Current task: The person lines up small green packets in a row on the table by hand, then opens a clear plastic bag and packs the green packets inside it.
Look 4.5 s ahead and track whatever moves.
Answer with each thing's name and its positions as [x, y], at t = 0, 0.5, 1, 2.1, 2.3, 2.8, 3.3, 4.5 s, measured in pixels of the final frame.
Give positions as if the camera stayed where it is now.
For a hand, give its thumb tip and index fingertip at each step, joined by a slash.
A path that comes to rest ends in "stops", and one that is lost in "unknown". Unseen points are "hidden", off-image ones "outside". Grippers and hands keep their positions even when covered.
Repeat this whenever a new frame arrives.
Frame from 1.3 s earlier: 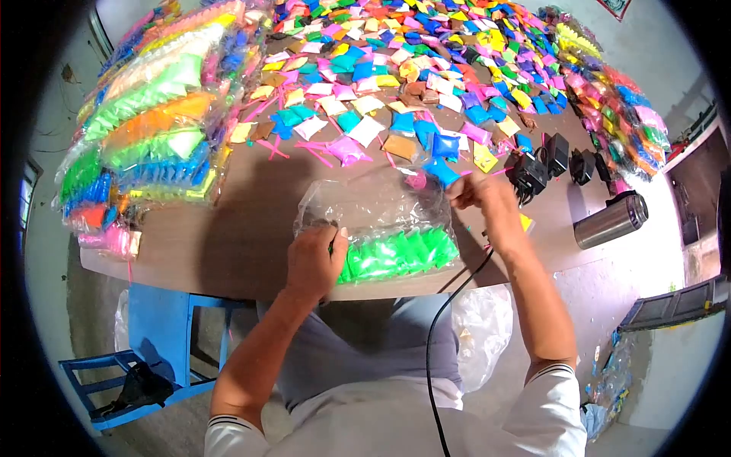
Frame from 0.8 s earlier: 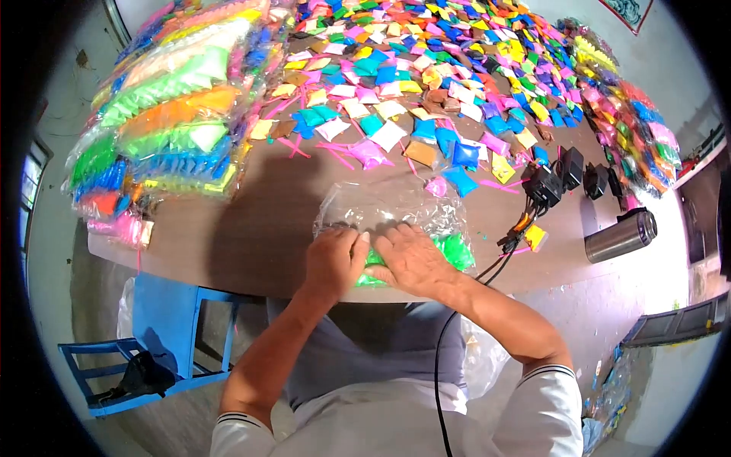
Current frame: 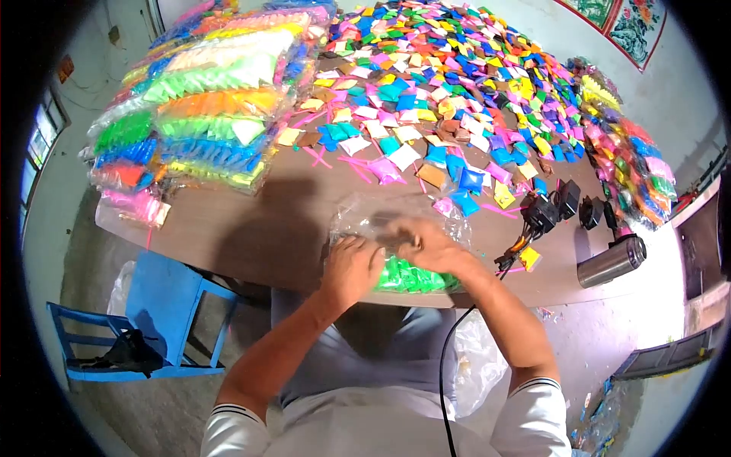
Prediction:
left hand: [379, 252]/[374, 251] [380, 251]/[374, 252] [379, 250]/[372, 252] [310, 237]/[326, 254] [309, 255]/[318, 278] [322, 293]/[323, 308] stops
right hand: [394, 252]/[391, 231] [391, 207]/[401, 194] [406, 258]/[408, 240] [403, 275]/[401, 271] [404, 276]/[401, 270] [407, 288]/[408, 271] [435, 280]/[440, 268] [409, 286]/[405, 242]

